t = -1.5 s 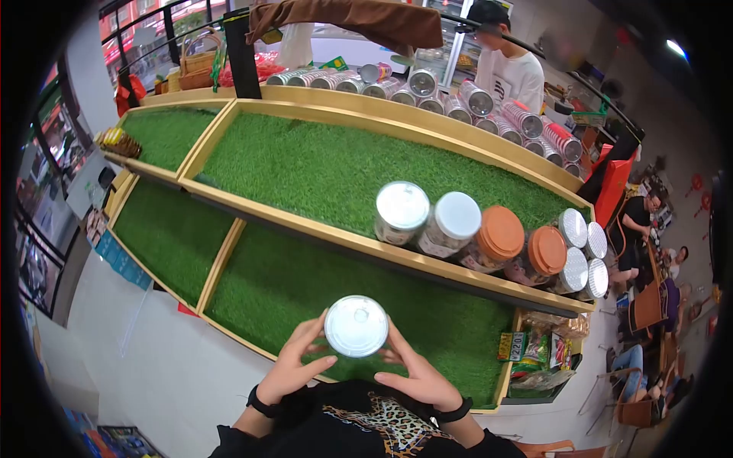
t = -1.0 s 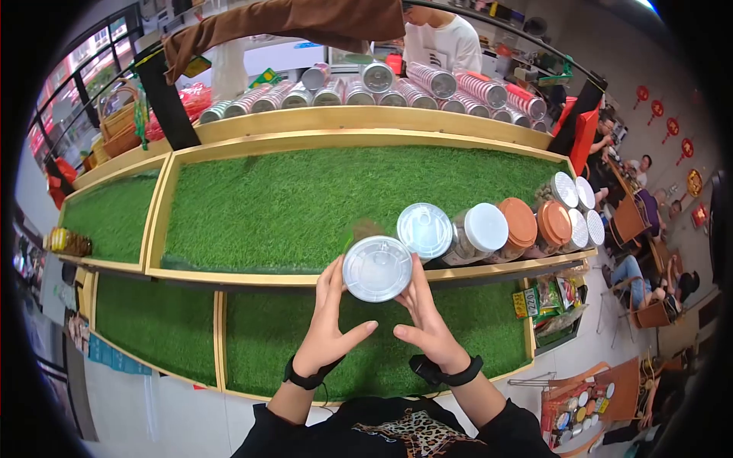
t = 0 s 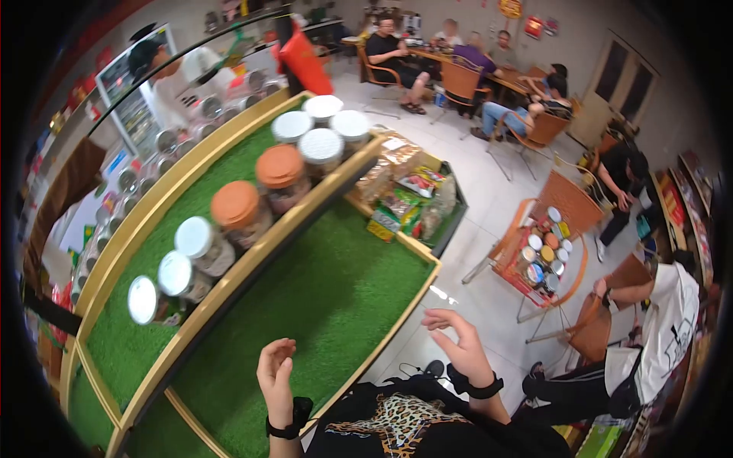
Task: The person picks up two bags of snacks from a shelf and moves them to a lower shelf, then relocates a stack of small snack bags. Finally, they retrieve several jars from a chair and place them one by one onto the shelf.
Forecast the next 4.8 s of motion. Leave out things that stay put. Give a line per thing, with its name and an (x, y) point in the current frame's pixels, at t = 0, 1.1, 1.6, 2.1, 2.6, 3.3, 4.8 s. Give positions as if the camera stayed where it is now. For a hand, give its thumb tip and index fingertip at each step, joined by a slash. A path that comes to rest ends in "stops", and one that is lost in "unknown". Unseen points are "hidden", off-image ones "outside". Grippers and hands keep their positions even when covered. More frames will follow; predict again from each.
clear jar with silver lid and reddish contents: (551, 218) (551, 218) (551, 218) (551, 218) (551, 218) (551, 218) (532, 281)
left hand: (289, 359)/(286, 341) (573, 299)/(578, 291) (573, 224)/(577, 218) (553, 202)/(555, 198) (563, 199)/(562, 197) (547, 224)/(544, 212) (551, 298)/(527, 292)
right hand: (432, 334)/(428, 313) (590, 343)/(592, 332) (600, 265)/(600, 258) (586, 235)/(586, 230) (582, 219)/(583, 216) (553, 223)/(558, 217) (550, 290)/(535, 265)

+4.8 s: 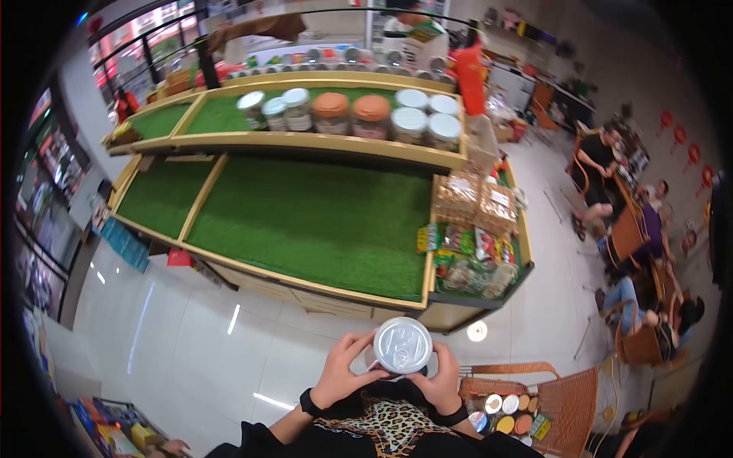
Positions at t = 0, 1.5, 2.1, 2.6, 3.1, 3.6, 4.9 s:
clear jar with silver lid and reddish contents: (402, 346) (270, 206) (227, 165) (227, 124) (236, 114) (238, 113) hidden
left hand: (386, 375)/(376, 330) (255, 216)/(248, 199) (210, 170)/(214, 153) (212, 132)/(213, 116) (217, 121)/(222, 107) (206, 148)/(215, 141) (338, 350)/(359, 354)
right hand: (400, 375)/(426, 345) (273, 212)/(280, 188) (219, 173)/(238, 153) (208, 133)/(229, 112) (213, 124)/(241, 110) (244, 172)/(257, 166) (308, 428)/(325, 433)

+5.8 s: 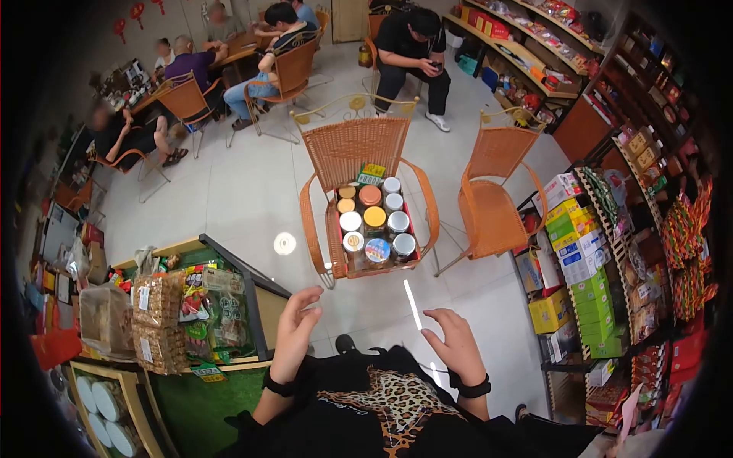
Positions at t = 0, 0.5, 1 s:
left hand: (319, 312)/(320, 292) (355, 253)/(355, 244) (393, 251)/(388, 254)
right hand: (425, 332)/(429, 315) (421, 254)/(423, 244) (404, 256)/(408, 233)

